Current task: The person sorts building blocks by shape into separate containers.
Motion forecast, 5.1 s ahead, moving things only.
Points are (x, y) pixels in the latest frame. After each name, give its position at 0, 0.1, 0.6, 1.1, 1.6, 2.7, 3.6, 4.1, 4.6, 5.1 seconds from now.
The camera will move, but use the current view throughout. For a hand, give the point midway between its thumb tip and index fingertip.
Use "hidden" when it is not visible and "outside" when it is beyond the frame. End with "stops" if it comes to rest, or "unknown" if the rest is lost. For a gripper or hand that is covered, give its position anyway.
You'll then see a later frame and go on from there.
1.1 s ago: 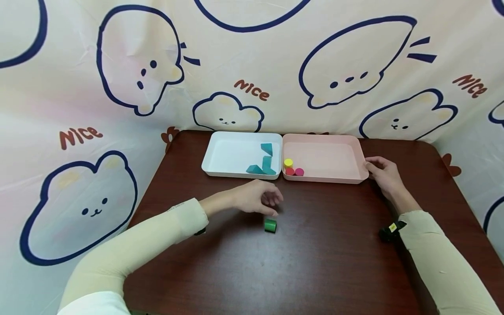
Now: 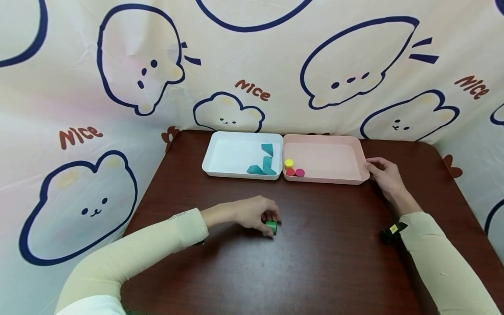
green hexagonal block: (271, 227) (271, 227) (272, 225) (277, 221) (284, 213) (294, 182) (298, 168) (302, 159) (302, 154) (299, 156)
left hand: (271, 227) (271, 228) (273, 227) (277, 223) (283, 215) (291, 184) (294, 170) (299, 161) (299, 156) (296, 157)

